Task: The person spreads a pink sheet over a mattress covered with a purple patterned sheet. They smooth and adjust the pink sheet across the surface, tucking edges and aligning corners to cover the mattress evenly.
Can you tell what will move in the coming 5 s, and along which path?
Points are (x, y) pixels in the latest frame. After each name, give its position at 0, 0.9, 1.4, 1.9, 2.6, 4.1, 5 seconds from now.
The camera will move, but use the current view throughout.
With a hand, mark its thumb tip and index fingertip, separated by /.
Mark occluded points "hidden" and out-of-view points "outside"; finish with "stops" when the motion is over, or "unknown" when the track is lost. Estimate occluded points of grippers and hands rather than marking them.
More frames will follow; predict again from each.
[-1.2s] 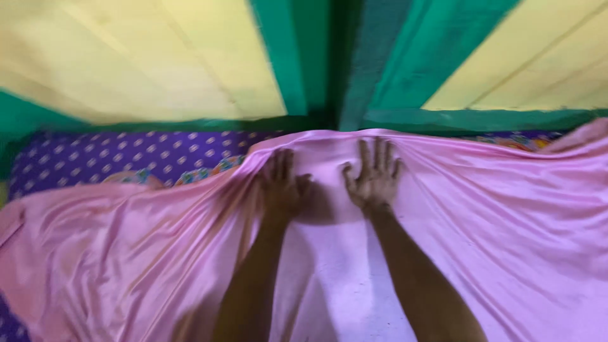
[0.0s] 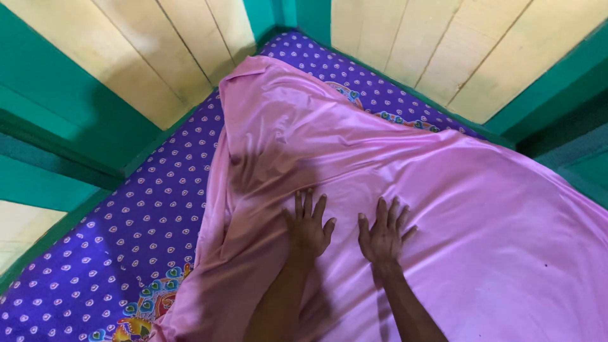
pink satin sheet: (437, 266) (421, 274) (410, 307) (420, 339) outside outside outside
left hand: (334, 220)/(325, 196) (345, 203)/(336, 175) (348, 201)/(338, 175) (345, 205)/(337, 178) (333, 320)/(342, 292) (271, 327)/(281, 301) (190, 336)/(193, 309)
right hand: (362, 217)/(382, 200) (377, 198)/(396, 183) (370, 272)/(401, 271) (355, 294)/(394, 294) (351, 302)/(388, 293) outside outside/(221, 334)

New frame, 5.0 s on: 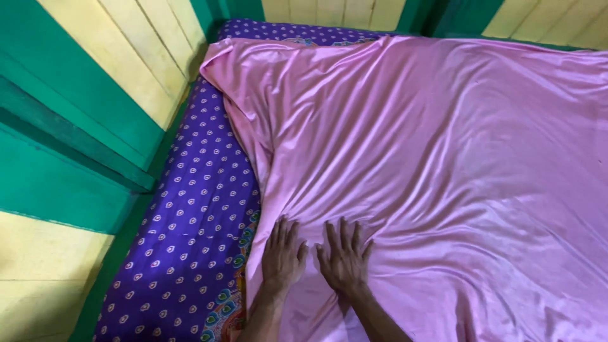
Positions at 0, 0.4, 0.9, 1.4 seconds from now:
pink satin sheet: (437, 185) (421, 174) (443, 200) (469, 227)
left hand: (306, 242)/(297, 220) (306, 226)/(296, 203) (307, 232)/(297, 214) (379, 284)/(379, 255)
right hand: (317, 247)/(329, 221) (317, 234)/(329, 209) (334, 252)/(337, 235) (407, 287)/(417, 268)

